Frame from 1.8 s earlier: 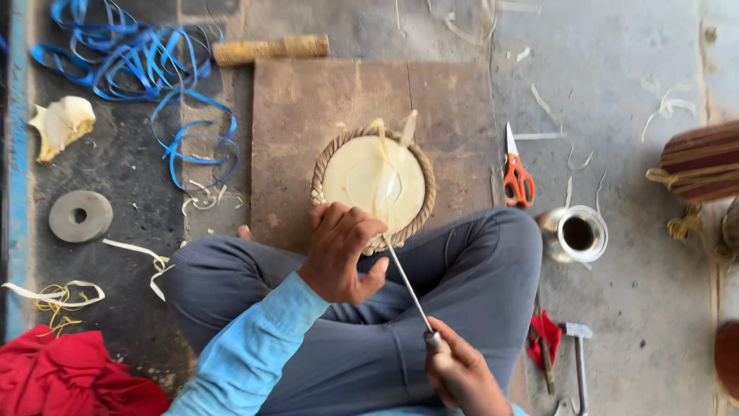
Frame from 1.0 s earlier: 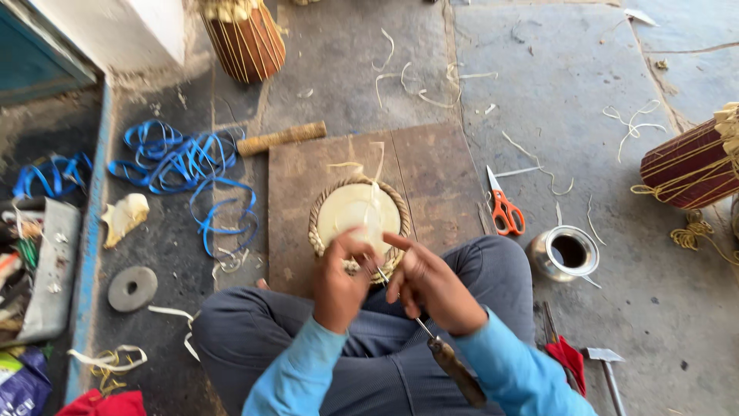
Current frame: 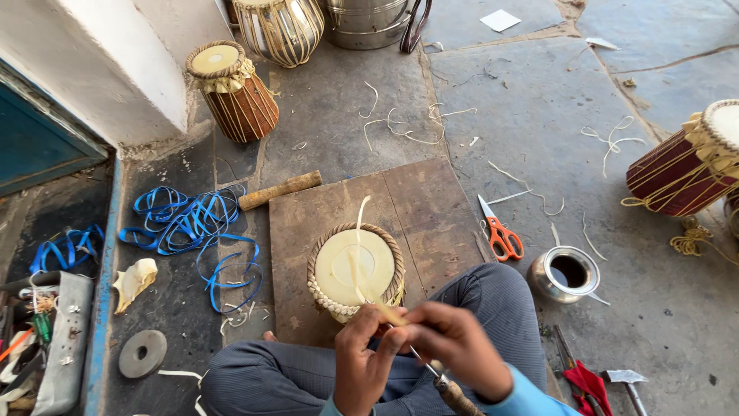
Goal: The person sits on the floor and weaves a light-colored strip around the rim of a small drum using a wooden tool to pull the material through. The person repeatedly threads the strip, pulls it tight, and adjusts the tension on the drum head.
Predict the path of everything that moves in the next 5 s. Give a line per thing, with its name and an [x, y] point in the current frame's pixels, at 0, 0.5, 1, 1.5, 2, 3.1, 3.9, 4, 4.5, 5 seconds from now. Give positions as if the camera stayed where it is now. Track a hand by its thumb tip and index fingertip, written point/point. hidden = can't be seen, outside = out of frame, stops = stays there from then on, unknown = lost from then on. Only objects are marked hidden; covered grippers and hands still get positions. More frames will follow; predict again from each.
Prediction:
wooden-handled awl: [441, 381] [441, 381] [441, 381] [441, 381] [441, 381] [424, 380] [425, 390] [459, 388] outside outside
pale rawhide strip: [390, 314] [384, 306] [323, 341] [315, 362] [332, 364] [309, 353] [320, 349] [328, 336] [395, 325] [378, 319]
left hand: [389, 320]/[382, 322] [324, 304]/[352, 304] [370, 323]/[379, 316] [386, 334]/[386, 326] [375, 315]/[371, 323] [357, 306]/[350, 313] [374, 311]/[363, 307] [382, 317]/[373, 312] [374, 312]/[368, 306] [368, 316]/[365, 308]
right hand: [412, 329]/[405, 328] [418, 343]/[409, 344] [386, 350]/[391, 352] [396, 343]/[396, 335] [410, 332]/[411, 341] [416, 400]/[407, 383] [452, 410]/[437, 390] outside/[464, 398] outside outside

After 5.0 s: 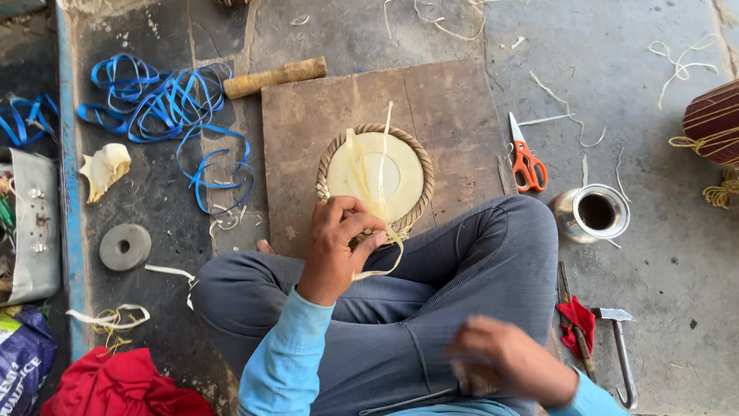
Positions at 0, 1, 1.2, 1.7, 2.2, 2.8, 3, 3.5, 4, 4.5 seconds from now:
wooden-handled awl: [473, 379] [469, 368] [469, 368] [469, 368] [469, 368] [494, 358] [522, 337] [660, 238] [466, 170] [467, 172]
small drum with braided rim: [375, 179] [367, 170] [373, 180] [376, 183] [380, 175] [378, 169] [382, 170] [358, 175] [347, 163] [347, 161]
pale rawhide strip: [393, 240] [402, 234] [405, 244] [456, 302] [446, 294] [450, 277] stops
left hand: [382, 235]/[380, 227] [390, 232]/[388, 221] [391, 238]/[390, 227] [386, 241]/[379, 228] [388, 241]/[384, 232] [377, 238]/[373, 229] [378, 239]/[374, 229] [394, 249]/[381, 234] [399, 247]/[386, 230] [401, 245]/[388, 229]
right hand: [462, 365]/[453, 351] [421, 228]/[414, 242] [408, 247]/[411, 261] [520, 297]/[521, 282] [414, 243]/[431, 256] [506, 345]/[505, 335] [506, 359]/[498, 345] outside/[734, 215] [625, 129]/[543, 141] [613, 143]/[540, 146]

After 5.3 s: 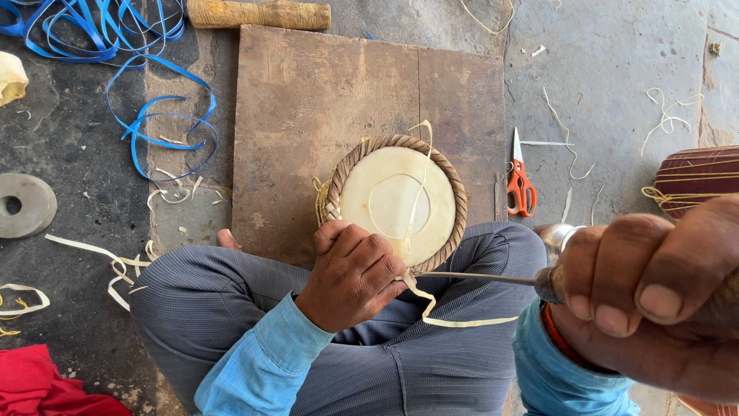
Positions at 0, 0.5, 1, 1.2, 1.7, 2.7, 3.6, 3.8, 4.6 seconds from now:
wooden-handled awl: [552, 284] [539, 325] [542, 320] [548, 330] [531, 347] [436, 350] [429, 350] stops
small drum with braided rim: [396, 203] [388, 200] [390, 190] [392, 191] [393, 192] [390, 187] [408, 199] [412, 200] [397, 193]
pale rawhide strip: [421, 185] [421, 185] [421, 185] [421, 185] [421, 185] [421, 185] [432, 304] [431, 305] [409, 262]
left hand: [407, 287]/[401, 270] [400, 276]/[395, 265] [404, 267]/[396, 255] [406, 267]/[400, 254] [403, 266]/[410, 254] [404, 262]/[398, 252] [415, 266]/[426, 263] [404, 245]/[415, 241] [392, 234]/[372, 238]
right hand: outside/[680, 326] outside/[654, 370] [609, 379]/[547, 326] [602, 388]/[560, 335] [555, 388]/[533, 333] [436, 371]/[451, 335] [441, 306]/[421, 301] [454, 353]/[437, 345] [432, 347]/[435, 313]

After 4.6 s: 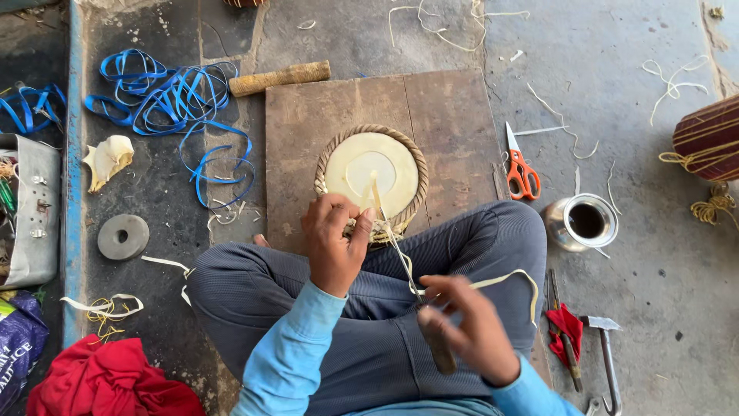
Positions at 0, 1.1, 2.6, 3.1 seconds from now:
wooden-handled awl: [425, 314] [457, 308] [430, 345] [430, 345]
pale rawhide strip: [393, 237] [392, 225] [423, 255] [389, 228]
left hand: [372, 213]/[358, 220] [398, 234]/[388, 229] [368, 234]/[374, 213] [380, 248]/[380, 227]
right hand: [427, 313]/[428, 284] [448, 333]/[442, 305] [503, 316]/[482, 333] [391, 253]/[399, 259]

